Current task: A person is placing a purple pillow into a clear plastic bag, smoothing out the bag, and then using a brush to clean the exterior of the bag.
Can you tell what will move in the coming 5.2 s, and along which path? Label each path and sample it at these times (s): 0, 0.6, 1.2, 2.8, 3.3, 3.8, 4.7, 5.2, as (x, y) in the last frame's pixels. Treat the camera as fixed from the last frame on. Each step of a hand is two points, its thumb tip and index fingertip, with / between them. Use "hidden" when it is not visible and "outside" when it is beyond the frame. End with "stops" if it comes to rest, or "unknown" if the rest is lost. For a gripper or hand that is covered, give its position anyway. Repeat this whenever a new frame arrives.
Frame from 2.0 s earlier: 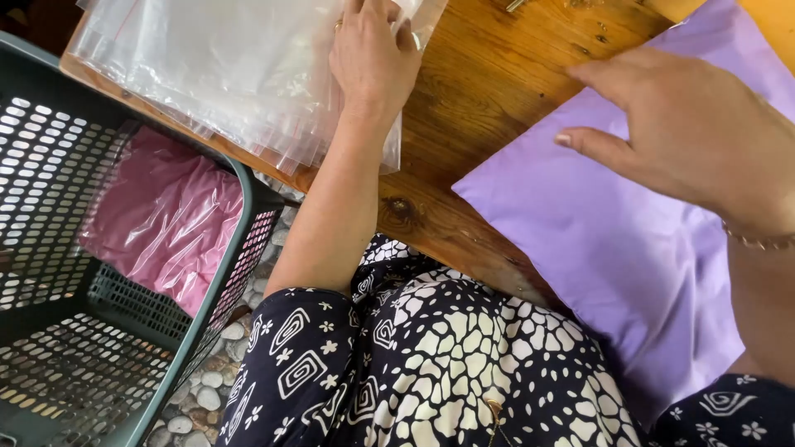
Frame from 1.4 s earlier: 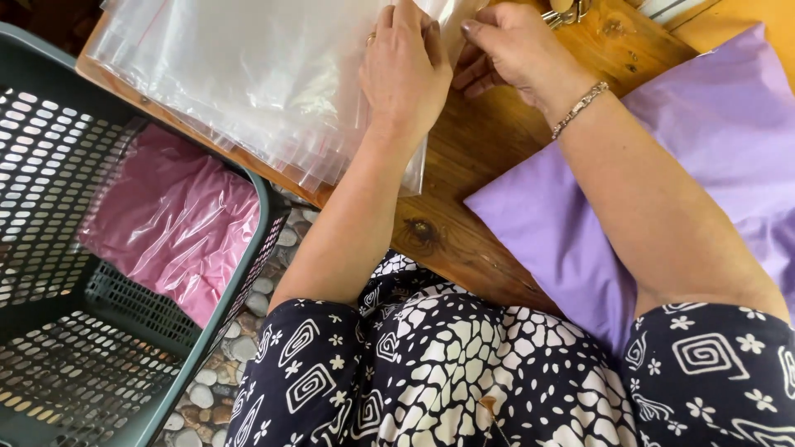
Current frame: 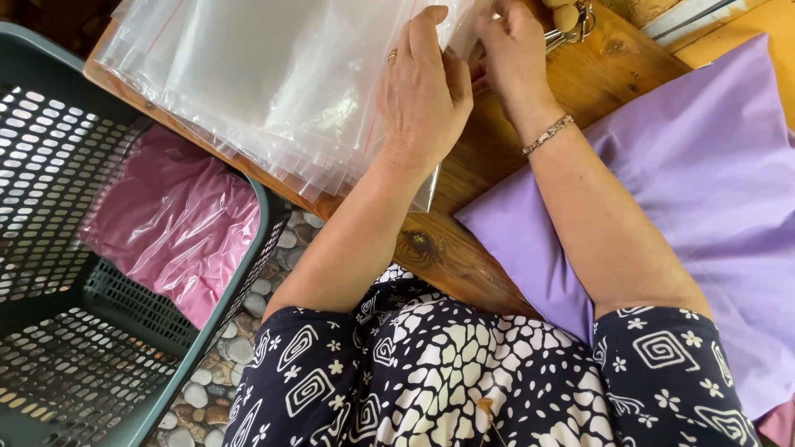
clear plastic zip bag: (304, 75) (324, 73) (376, 83) hidden hidden hidden (759, 304) (730, 287)
left hand: (445, 58)/(441, 21) (446, 46)/(436, 17) (463, 55)/(444, 39) (458, 65)/(457, 32) (497, 98)/(495, 47) (736, 286)/(721, 230) outside (787, 362)/(764, 338)
right hand: (485, 18)/(477, 13) (471, 31)/(484, 40) (520, 17)/(524, 16) unknown

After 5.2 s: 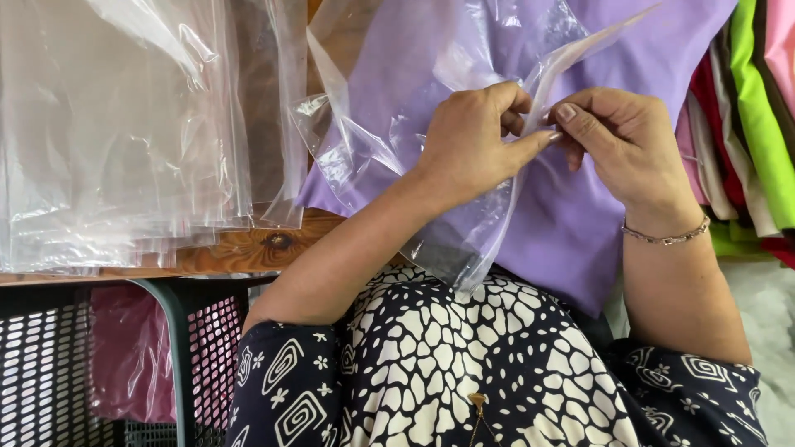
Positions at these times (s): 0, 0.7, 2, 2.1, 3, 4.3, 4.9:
clear plastic zip bag: (447, 112) (440, 115) (468, 94) (468, 81) (487, 125) (464, 99) (448, 106)
left hand: (553, 136)/(528, 130) (523, 158)/(505, 168) (383, 40)/(366, 58) (356, 25)/(348, 40) (468, 118)/(462, 113) (408, 110)/outside (339, 85)/outside
right hand: (560, 109)/(549, 120) (535, 112)/(529, 115) (631, 118)/(628, 132) (623, 139)/(623, 143) (578, 45)/(629, 58) (484, 227)/(478, 158) (669, 150)/(630, 152)

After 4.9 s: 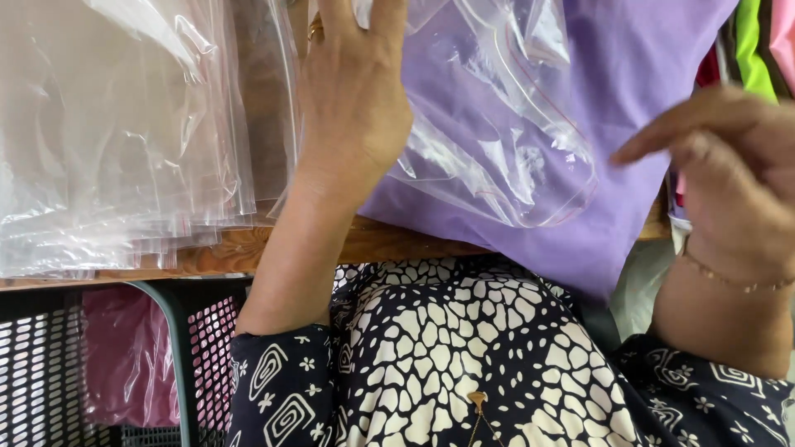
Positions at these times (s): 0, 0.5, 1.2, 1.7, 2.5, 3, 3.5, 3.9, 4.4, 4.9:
purple pillow: (547, 124) (547, 124) (487, 116) (528, 161) (593, 233) (554, 252) (550, 156) (472, 139) (524, 101) (561, 103)
clear plastic zip bag: (460, 99) (462, 80) (401, 49) (407, 78) (388, 70) (417, 71) (427, 59) (414, 50) (412, 37) (411, 52)
left hand: (347, 78)/outside (502, 155)/(492, 63) (413, 75)/outside (388, 11)/outside (484, 48)/(481, 27) (491, 48)/(471, 66) (445, 110)/(483, 77) (450, 96)/(483, 50) (395, 71)/(406, 59) (415, 128)/(421, 134)
right hand: (692, 141)/(649, 144) (597, 6)/outside (480, 206)/(523, 126) unknown

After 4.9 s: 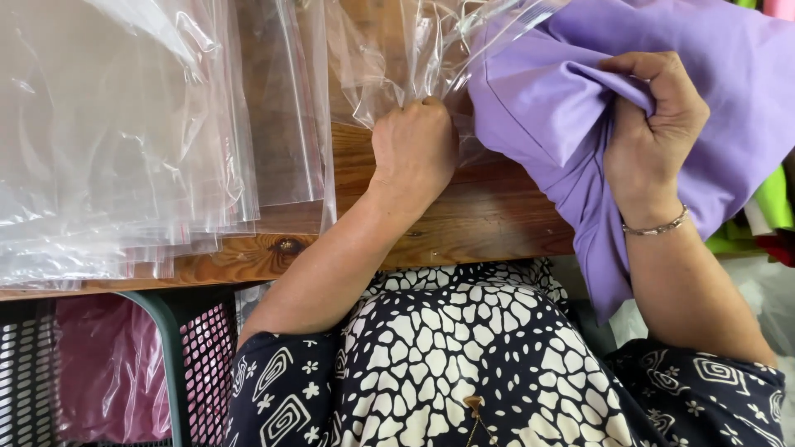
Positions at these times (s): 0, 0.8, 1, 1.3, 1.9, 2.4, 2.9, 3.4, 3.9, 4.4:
purple pillow: (615, 118) (609, 106) (612, 105) (609, 118) (589, 137) (564, 132) (561, 162) (518, 135) (512, 146) (508, 89)
clear plastic zip bag: (422, 56) (435, 64) (438, 59) (453, 74) (450, 71) (447, 79) (417, 95) (432, 91) (442, 92) (504, 84)
left hand: (423, 132)/(429, 139) (510, 161)/(499, 156) (503, 144)/(490, 147) (553, 220)/(542, 212) (530, 158)/(510, 77) (540, 139)/(496, 77) (534, 46)/(522, 43) (618, 69)/(625, 68) (583, 50)/(585, 61) (635, 204)/(637, 123)
right hand: (625, 82)/(608, 68) (509, 133)/(491, 54) (506, 183)/(513, 90) (507, 106)/(520, 69) (648, 90)/(683, 76) (581, 195)/(583, 155) (600, 232)/(585, 205) (594, 192)/(576, 194) (516, 171)/(644, 89) (619, 97)/(643, 94)

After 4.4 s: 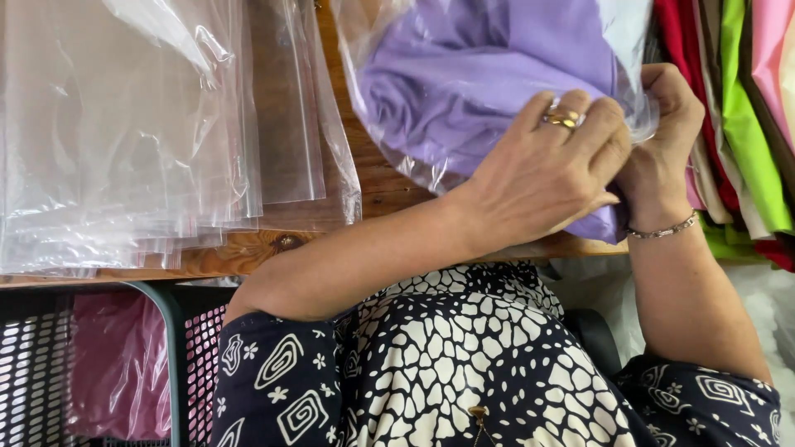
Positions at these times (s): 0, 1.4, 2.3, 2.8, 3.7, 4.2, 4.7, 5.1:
purple pillow: (497, 93) (491, 75) (519, 98) (493, 101) (458, 94) (428, 97) (402, 102) (402, 101)
clear plastic zip bag: (491, 87) (485, 69) (494, 98) (475, 94) (458, 94) (440, 98) (426, 103) (432, 103)
left hand: (618, 200)/(611, 118) (483, 164)/(530, 121) (603, 243)/(598, 134) (561, 133)/(552, 48) (583, 152)/(551, 52) (552, 137)/(554, 44) (533, 130)/(536, 66) (539, 133)/(538, 60)
right hand: (602, 99)/(626, 96) (528, 115)/(546, 88) (606, 112)/(633, 69) (561, 144)/(554, 113) (719, 72)/(706, 41) (556, 135)/(517, 67) (521, 114)/(509, 74) (535, 93)/(533, 83)

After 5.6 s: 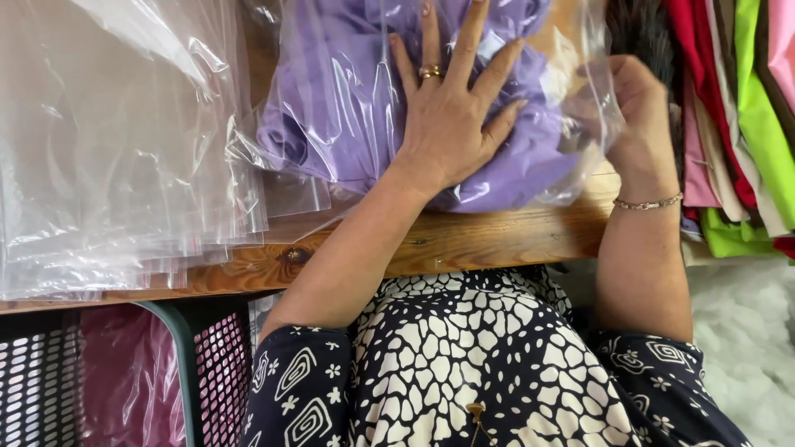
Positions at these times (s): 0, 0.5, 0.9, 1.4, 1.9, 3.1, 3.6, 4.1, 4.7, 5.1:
purple pillow: (404, 99) (390, 92) (364, 82) (376, 95) (400, 97) (462, 90) (460, 101) (481, 80) (478, 96) (475, 109)
clear plastic zip bag: (429, 99) (415, 93) (415, 83) (415, 95) (433, 97) (501, 91) (486, 108) (507, 81) (497, 97) (494, 109)
left hand: (528, 109)/(523, 42) (555, 165)/(543, 127) (485, 124)/(436, 145) (591, 139)/(594, 114) (543, 111)/(533, 38) (504, 45)/outside (477, 56)/(462, 13) (453, 64)/(410, 24) (434, 73)/(367, 25) (498, 101)/(459, 32)
right hand: (573, 106)/(588, 78) (539, 124)/(530, 105) (573, 98)/(600, 93) (547, 121)/(556, 91) (534, 138)/(533, 132) (679, 49)/(698, 51) (609, 116)/(610, 112) (638, 138)/(635, 132) (634, 125)/(636, 111) (669, 134)/(722, 78)

